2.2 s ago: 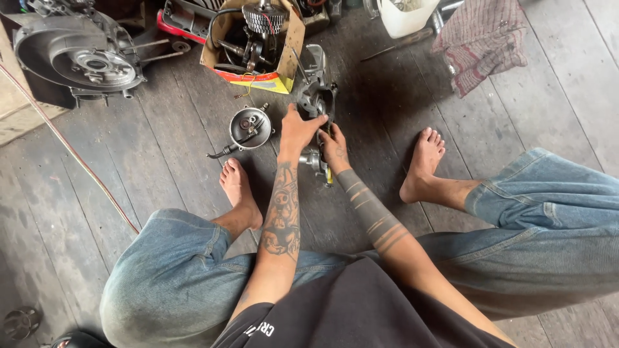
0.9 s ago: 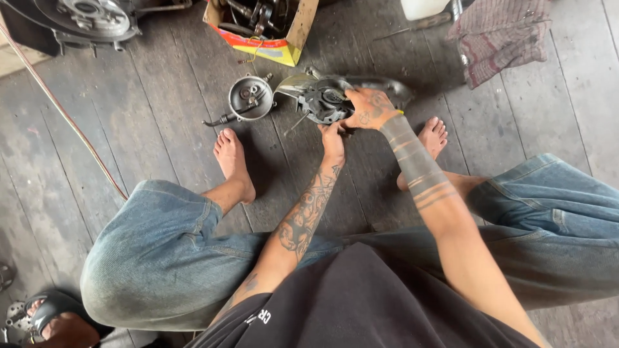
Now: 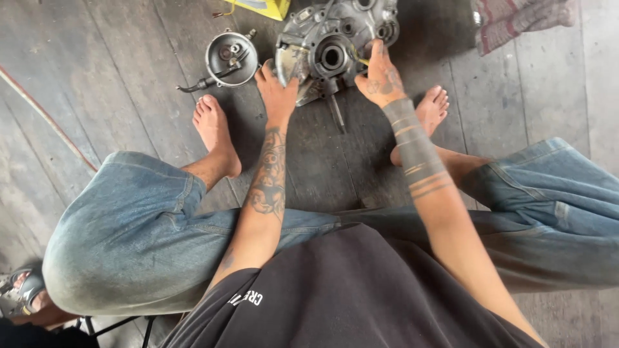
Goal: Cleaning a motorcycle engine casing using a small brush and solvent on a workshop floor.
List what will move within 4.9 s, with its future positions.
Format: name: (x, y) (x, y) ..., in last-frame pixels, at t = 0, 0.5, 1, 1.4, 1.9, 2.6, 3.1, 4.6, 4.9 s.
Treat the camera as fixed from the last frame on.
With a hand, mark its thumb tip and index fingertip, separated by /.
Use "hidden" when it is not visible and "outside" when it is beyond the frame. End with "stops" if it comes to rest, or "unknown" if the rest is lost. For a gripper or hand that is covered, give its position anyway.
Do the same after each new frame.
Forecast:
small yellow-handled brush: (363, 61) (339, 109) (333, 105) (334, 102) (333, 103) (335, 104) (333, 99) (342, 107) (343, 108)
left hand: (294, 80)/(272, 60) (311, 94)/(280, 69) (310, 91)/(279, 71) (312, 95)/(280, 76) (312, 97)/(281, 78) (314, 93)/(283, 74) (314, 89)/(282, 69) (323, 96)/(294, 75) (323, 97)/(293, 77)
right hand: (364, 75)/(371, 47) (344, 125)/(338, 111) (339, 120)/(337, 104) (339, 118)/(338, 101) (339, 119)/(337, 103) (338, 123)/(339, 107) (339, 121)/(338, 102) (343, 122)/(345, 106) (344, 123)/(344, 108)

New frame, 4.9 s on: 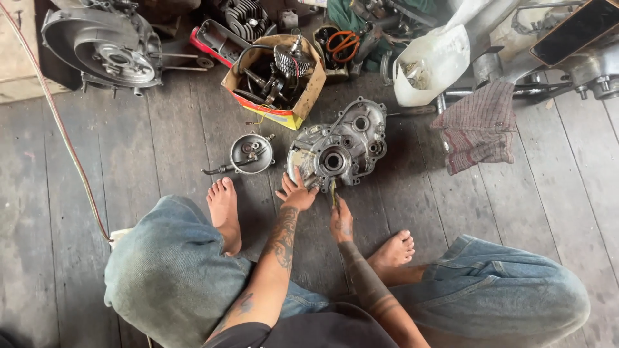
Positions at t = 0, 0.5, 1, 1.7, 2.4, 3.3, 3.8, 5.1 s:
right hand: (335, 207)/(335, 194) (336, 209)/(337, 197) (341, 191)/(332, 199) (336, 203)/(337, 190) (337, 208)/(337, 195) (338, 207)/(337, 195) (333, 211)/(333, 196) (333, 191)/(332, 178)

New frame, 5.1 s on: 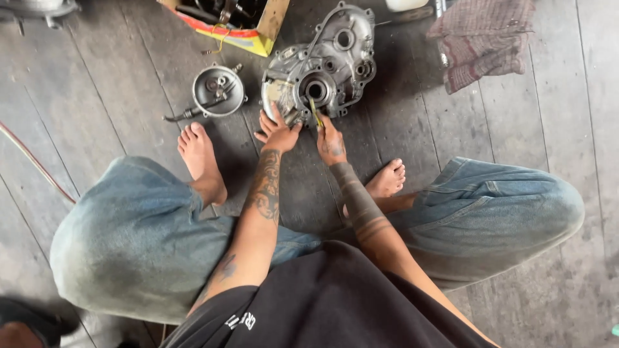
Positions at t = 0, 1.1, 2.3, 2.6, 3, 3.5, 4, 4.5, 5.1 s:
small yellow-handled brush: (316, 115) (318, 126) (321, 128) (321, 132) (319, 125) (319, 127) (320, 128) (318, 130) (317, 120)
right hand: (320, 122)/(317, 108) (317, 141)/(319, 126) (325, 144)/(324, 128) (326, 149)/(324, 132) (326, 140)/(320, 123) (327, 143)/(323, 127) (324, 146)/(323, 128) (326, 132)/(314, 137) (322, 135)/(318, 118)

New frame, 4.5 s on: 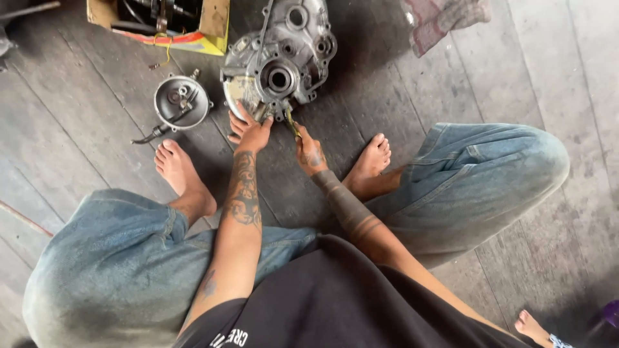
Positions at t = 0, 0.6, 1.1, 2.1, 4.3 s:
small yellow-handled brush: (291, 123) (289, 112) (288, 109) (307, 77) (286, 5)
right hand: (300, 123)/(289, 130) (297, 127)/(289, 109) (298, 119)/(287, 103) (321, 97)/(310, 77) (314, 19)/(300, 4)

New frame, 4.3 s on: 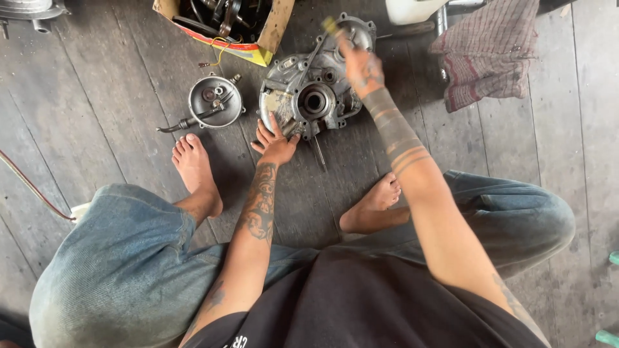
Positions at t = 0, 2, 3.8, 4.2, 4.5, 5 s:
grey metal engine casing: (318, 84) (322, 83) (325, 80) stops
small yellow-handled brush: (334, 31) (302, 88) (293, 76) (283, 70) (285, 70) (270, 65)
right hand: (357, 50)/(347, 33) (341, 88)/(328, 78) (315, 85)/(303, 77) (310, 77)/(290, 69) (311, 75)/(294, 70) (300, 80)/(277, 69)

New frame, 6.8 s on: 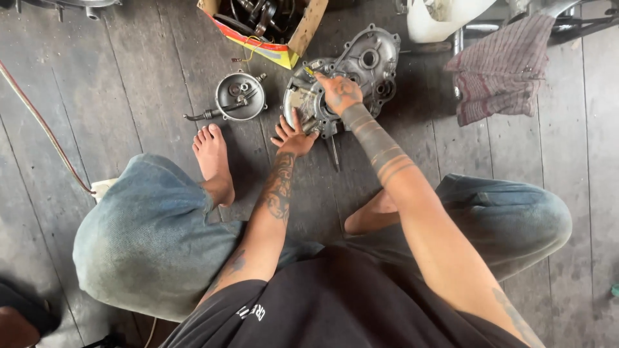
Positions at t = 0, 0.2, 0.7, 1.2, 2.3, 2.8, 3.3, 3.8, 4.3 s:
small yellow-handled brush: (312, 72) (311, 80) (312, 67) (308, 80) (336, 83) (336, 79) (331, 81) (360, 106) (360, 106)
right hand: (329, 90)/(316, 76) (331, 93)/(317, 78) (309, 93)/(314, 74) (313, 93)/(311, 93) (334, 115)/(332, 97) (343, 107)/(332, 86) (336, 103)/(339, 83) (355, 117)/(361, 103) (362, 125)/(365, 109)

